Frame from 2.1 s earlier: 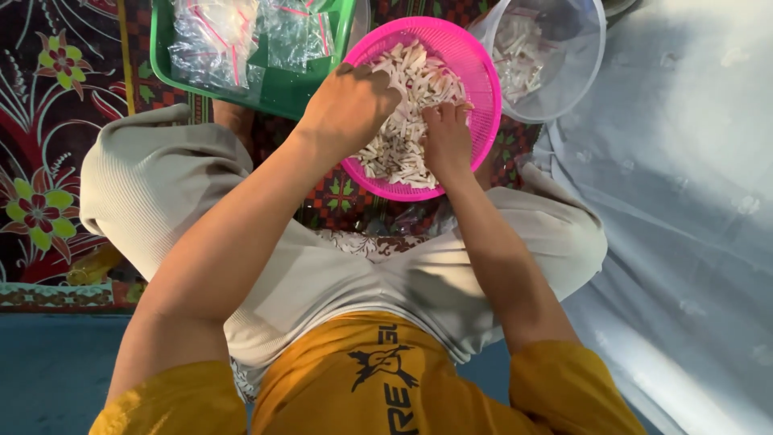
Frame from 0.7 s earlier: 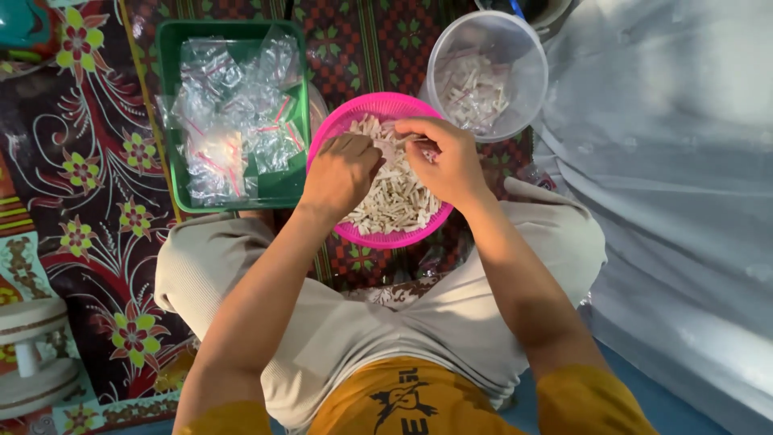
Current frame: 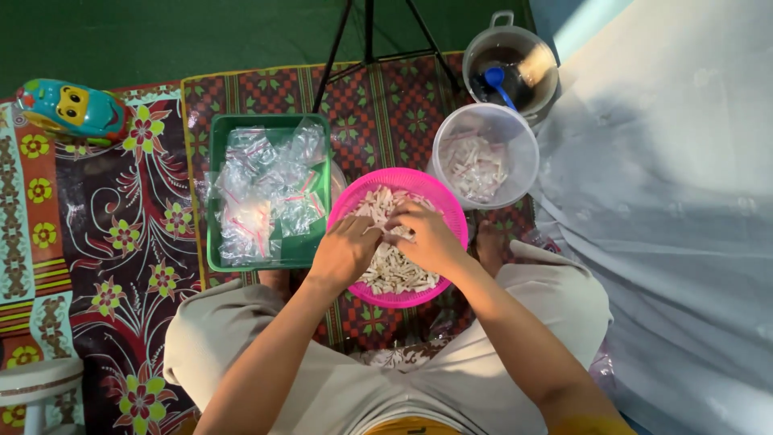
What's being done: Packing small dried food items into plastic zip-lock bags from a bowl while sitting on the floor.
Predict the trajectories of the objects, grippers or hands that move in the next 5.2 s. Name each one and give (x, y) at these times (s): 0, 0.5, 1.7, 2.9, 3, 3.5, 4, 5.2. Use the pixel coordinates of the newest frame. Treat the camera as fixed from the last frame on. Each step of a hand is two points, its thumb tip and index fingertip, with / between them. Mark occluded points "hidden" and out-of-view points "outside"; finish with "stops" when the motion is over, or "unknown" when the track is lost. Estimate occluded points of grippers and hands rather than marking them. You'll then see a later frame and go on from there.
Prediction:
small clear zip-lock bag: (388, 232) (390, 235) (392, 237) (388, 234) (404, 222) (498, 163) hidden hidden
small clear zip-lock bag: hidden hidden hidden hidden hidden hidden (296, 219) (381, 210)
left hand: (374, 237)/(378, 236) (381, 239)/(380, 240) (385, 239)/(384, 239) (383, 238)/(376, 221) (356, 219)/(349, 208) (306, 242)/(311, 227) (296, 241)/(299, 247) (356, 191)/(360, 190)
right hand: (385, 236)/(386, 228) (392, 234)/(390, 229) (390, 246)/(390, 231) (401, 230)/(396, 228) (410, 215)/(407, 203) (479, 177)/(486, 164) (441, 185)/(443, 177) (399, 215)/(399, 207)

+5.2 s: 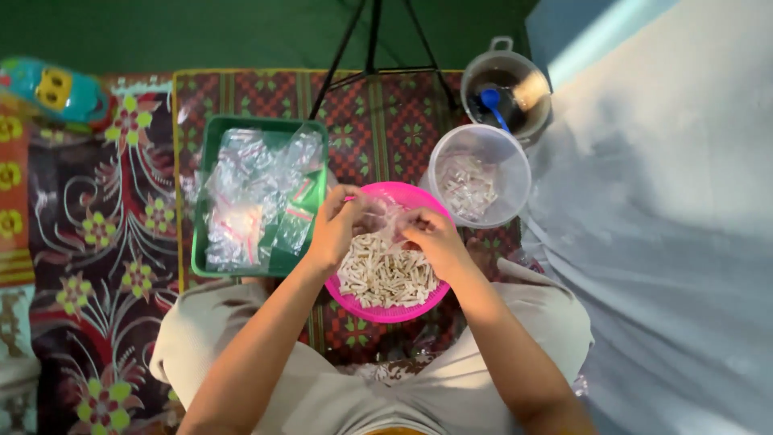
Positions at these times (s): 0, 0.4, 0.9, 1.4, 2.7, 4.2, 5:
small clear zip-lock bag: (384, 220) (381, 218) (387, 225) (392, 227) (392, 237) (366, 248) (371, 247)
left hand: (362, 199)/(366, 198) (364, 207)/(361, 205) (379, 232)/(382, 208) (381, 237)/(385, 231) (375, 242)/(383, 246) (360, 242)/(356, 243) (364, 245)/(357, 246)
right hand: (400, 226)/(400, 218) (388, 234)/(392, 225) (396, 235)/(393, 204) (394, 227)/(401, 221) (391, 241)/(397, 236) (397, 282)/(400, 267) (399, 267)/(398, 261)

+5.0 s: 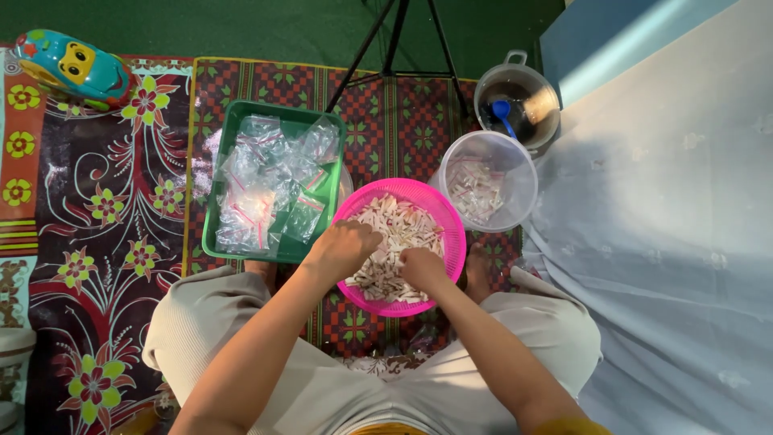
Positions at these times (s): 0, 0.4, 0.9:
small clear zip-lock bag: (380, 248) (389, 241) (400, 244)
pinch of pale dried food sticks: (402, 260) (403, 232) (403, 235)
left hand: (374, 245)/(367, 246) (379, 241)/(373, 241) (388, 243)/(385, 247)
right hand: (404, 270)/(403, 264) (402, 238)/(404, 224) (409, 239)/(401, 234)

